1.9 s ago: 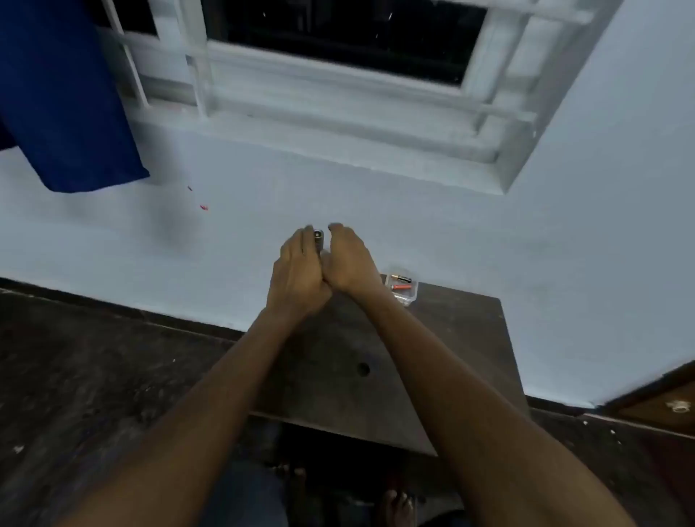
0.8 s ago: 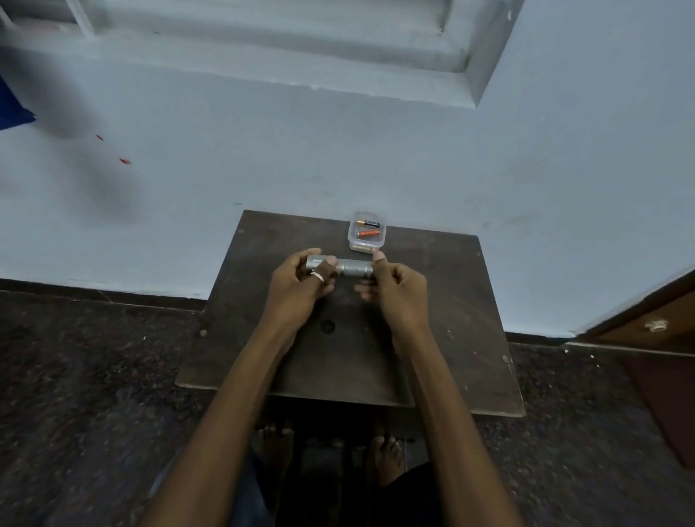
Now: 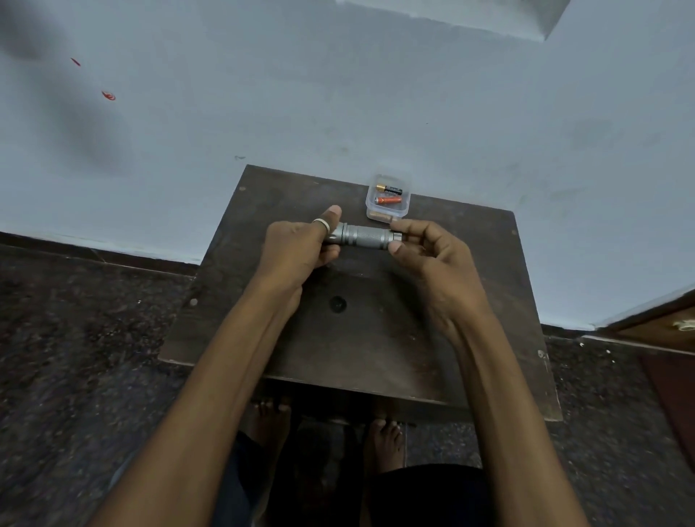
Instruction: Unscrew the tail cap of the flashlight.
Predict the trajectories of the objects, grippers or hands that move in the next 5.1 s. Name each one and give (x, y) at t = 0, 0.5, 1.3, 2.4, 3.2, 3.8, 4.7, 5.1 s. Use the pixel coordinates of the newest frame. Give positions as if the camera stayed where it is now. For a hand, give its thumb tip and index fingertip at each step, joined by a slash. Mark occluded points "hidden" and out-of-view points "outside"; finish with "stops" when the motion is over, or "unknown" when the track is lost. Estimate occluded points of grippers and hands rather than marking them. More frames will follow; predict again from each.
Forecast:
silver flashlight body: (351, 235) (343, 234) (333, 233) (345, 238) stops
round flashlight tail cap: (394, 239) (384, 239) (372, 237) (388, 244) stops
left hand: (338, 205)/(335, 229) (327, 205)/(326, 227) (317, 204)/(315, 224) (327, 206)/(325, 227) stops
right hand: (390, 246)/(391, 226) (386, 235)/(382, 231) (375, 235)/(374, 221) (386, 251)/(384, 231) (387, 236)/(384, 229) (385, 247)/(385, 228) (389, 233)/(384, 244) (385, 261)/(389, 233)

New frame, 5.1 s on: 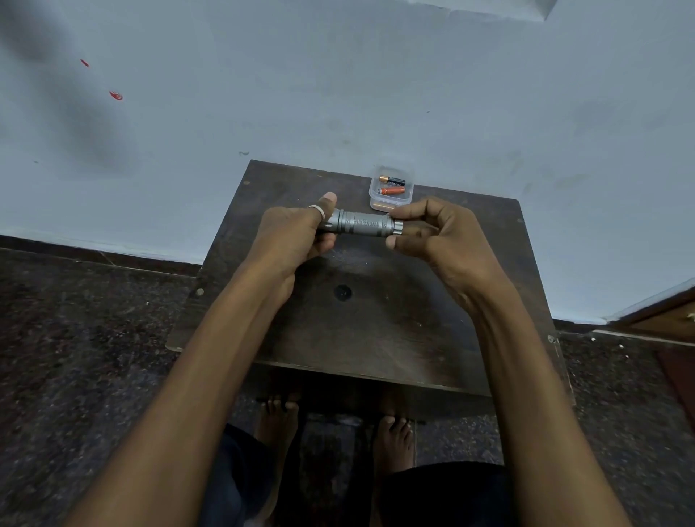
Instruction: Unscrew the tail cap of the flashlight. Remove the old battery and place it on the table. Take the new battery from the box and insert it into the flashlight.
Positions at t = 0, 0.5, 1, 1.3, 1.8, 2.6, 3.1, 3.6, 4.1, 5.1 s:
silver flashlight body: (350, 222) (346, 219) (342, 213) (343, 210) (359, 186) (340, 193) (314, 208) (316, 201) stops
round flashlight tail cap: (395, 227) (393, 222) (395, 247) stops
black battery holder: hidden hidden hidden hidden hidden (416, 187) (410, 201) (396, 215) (391, 231) (380, 223)
left hand: (334, 193)/(332, 212) (327, 191)/(325, 211) (320, 187)/(321, 205) (319, 184)/(322, 203) (349, 166)/(340, 150) (335, 216)/(323, 193) (329, 233)/(306, 217) (348, 251)/(317, 275) (386, 215)/(400, 235) (375, 220)/(384, 237)
right hand: (389, 247)/(392, 218) (396, 220)/(392, 221) (387, 258)/(389, 239) (404, 214)/(404, 213) (403, 198)/(391, 198) (434, 178)/(432, 178) (426, 187)/(424, 192) (410, 199)/(407, 204) (399, 198)/(400, 214) (376, 237)/(386, 203)

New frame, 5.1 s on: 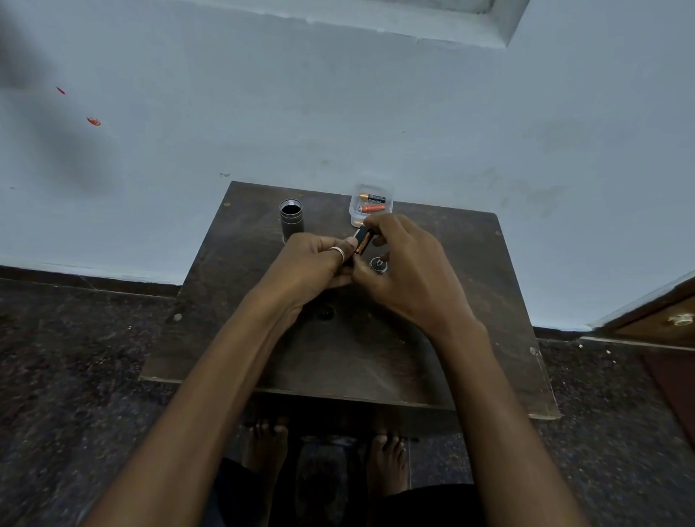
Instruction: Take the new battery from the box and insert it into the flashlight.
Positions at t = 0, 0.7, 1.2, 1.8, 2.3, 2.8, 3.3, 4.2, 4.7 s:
copper-colored battery: (364, 242) (358, 245) (407, 229) (399, 259) hidden hidden hidden (387, 265) (387, 265)
yellow and silver battery: hidden hidden (362, 240) (364, 240) (363, 237) (363, 235) (365, 237) (413, 245) (395, 267)
left hand: (354, 239)/(364, 255) (351, 237)/(364, 254) (355, 234)/(363, 251) (355, 234)/(363, 252) (352, 233)/(369, 242) (354, 228)/(371, 245) (352, 231)/(367, 246) (344, 227)/(365, 242) (344, 227)/(363, 241)
right hand: (355, 256)/(364, 222) (356, 258)/(354, 231) (421, 212)/(406, 227) (402, 253)/(406, 261) (349, 252)/(366, 212) (349, 261)/(373, 219) (349, 260)/(378, 224) (410, 234)/(419, 232) (410, 243)/(409, 249)

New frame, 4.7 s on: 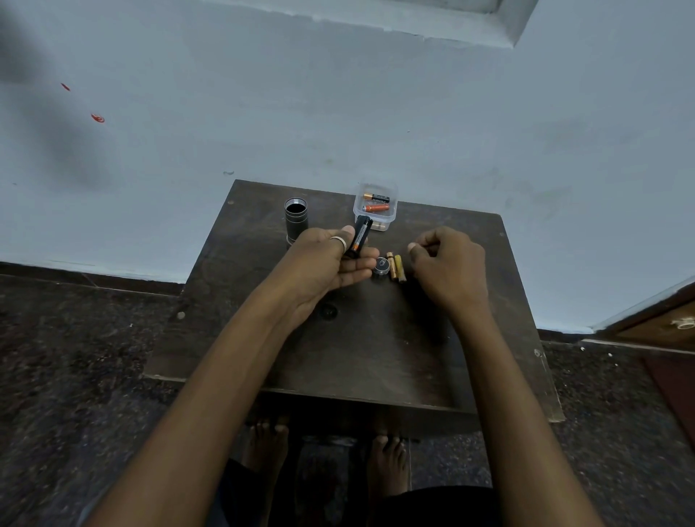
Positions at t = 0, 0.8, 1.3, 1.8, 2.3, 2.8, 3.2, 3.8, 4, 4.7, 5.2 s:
silver battery with orange end: (359, 238) (363, 234) (367, 235) (369, 240) (367, 243) (360, 243) (416, 221) (407, 256) (404, 265) stops
left hand: (348, 227)/(367, 241) (353, 230)/(370, 240) (355, 230)/(371, 248) (357, 235)/(370, 255) (357, 235)/(375, 252) (352, 234)/(368, 248) (352, 232)/(366, 245) (351, 231)/(363, 241) stops
right hand: (414, 243)/(413, 249) (358, 248)/(373, 209) (361, 246)/(372, 213) (360, 253)/(378, 216) (362, 255)/(374, 232) (363, 248)/(358, 228) (431, 209)/(413, 222) (406, 251)/(409, 260) (416, 245)/(416, 261) (380, 194)/(371, 194) (376, 190)/(370, 189)

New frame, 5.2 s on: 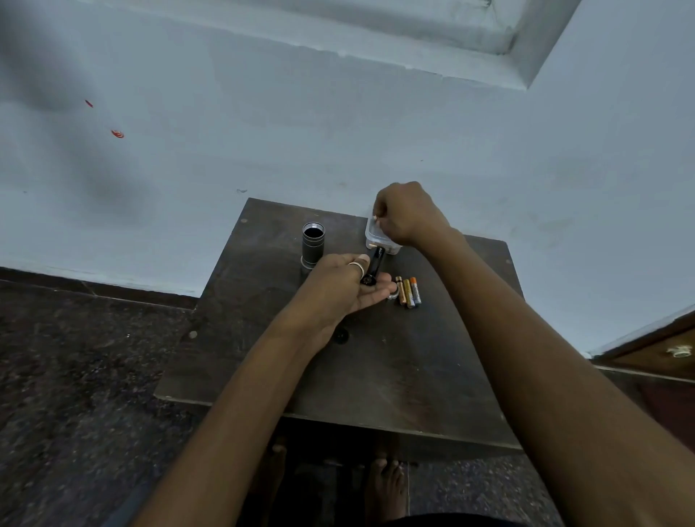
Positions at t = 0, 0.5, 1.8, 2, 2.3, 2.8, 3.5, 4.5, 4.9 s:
red battery: (384, 238) (387, 247) (377, 254) (376, 254) (376, 251) (370, 256) (372, 263) hidden hidden
black and copper battery: (388, 222) (388, 222) (388, 222) (388, 222) (388, 222) (388, 222) hidden (375, 261) (377, 253)
right hand: (389, 215)/(382, 213) (398, 235)/(403, 228) (370, 274)/(386, 228) (367, 276)/(385, 227) (374, 280)/(391, 224) (405, 219)/(397, 206) (392, 223)/(384, 217) (379, 257)/(377, 255) (371, 267)/(386, 226)

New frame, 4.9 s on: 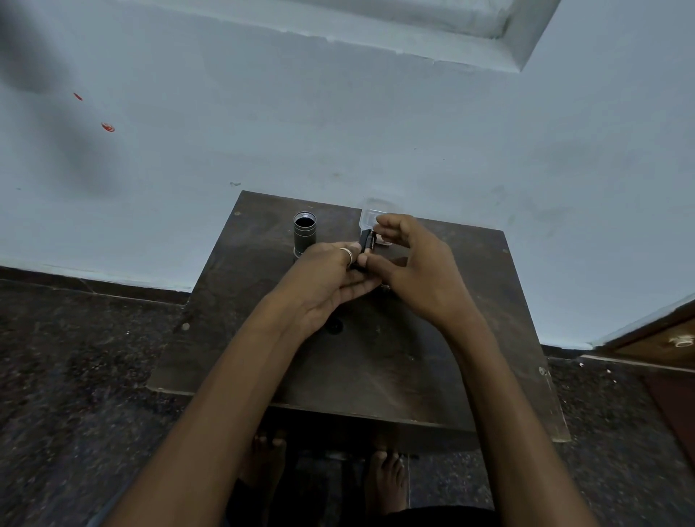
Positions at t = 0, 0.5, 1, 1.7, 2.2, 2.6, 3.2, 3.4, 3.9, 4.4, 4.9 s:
black battery holder: (365, 244) (364, 243) (364, 243) (367, 246) (356, 254) (360, 258) (359, 254) (357, 253) (360, 254) stops
black and copper battery: (369, 241) (367, 239) (365, 238) (366, 236) hidden hidden hidden (354, 250) (358, 252) hidden hidden
gold-colored battery: (377, 238) (377, 238) (377, 238) (377, 238) (377, 238) (377, 238) (370, 222) (380, 194) (384, 232) (380, 237) (368, 239)
left hand: (360, 248)/(373, 249) (375, 252)/(381, 257) (375, 253)/(379, 247) (372, 243)/(376, 248) (353, 244)/(364, 251) (356, 248)/(365, 252) (352, 247)/(364, 250) (350, 246)/(364, 249) (356, 243)/(369, 249) (359, 246)/(376, 249) (359, 249)/(375, 243)
right hand: (363, 256)/(378, 214) (360, 265)/(376, 216) (358, 268)/(374, 213) (365, 269)/(375, 211) (397, 219)/(396, 209) (380, 222)/(374, 223) (384, 218)/(369, 221) (394, 197)/(379, 188) (395, 234)/(387, 213) (382, 233)/(397, 219) (363, 243)/(371, 225)

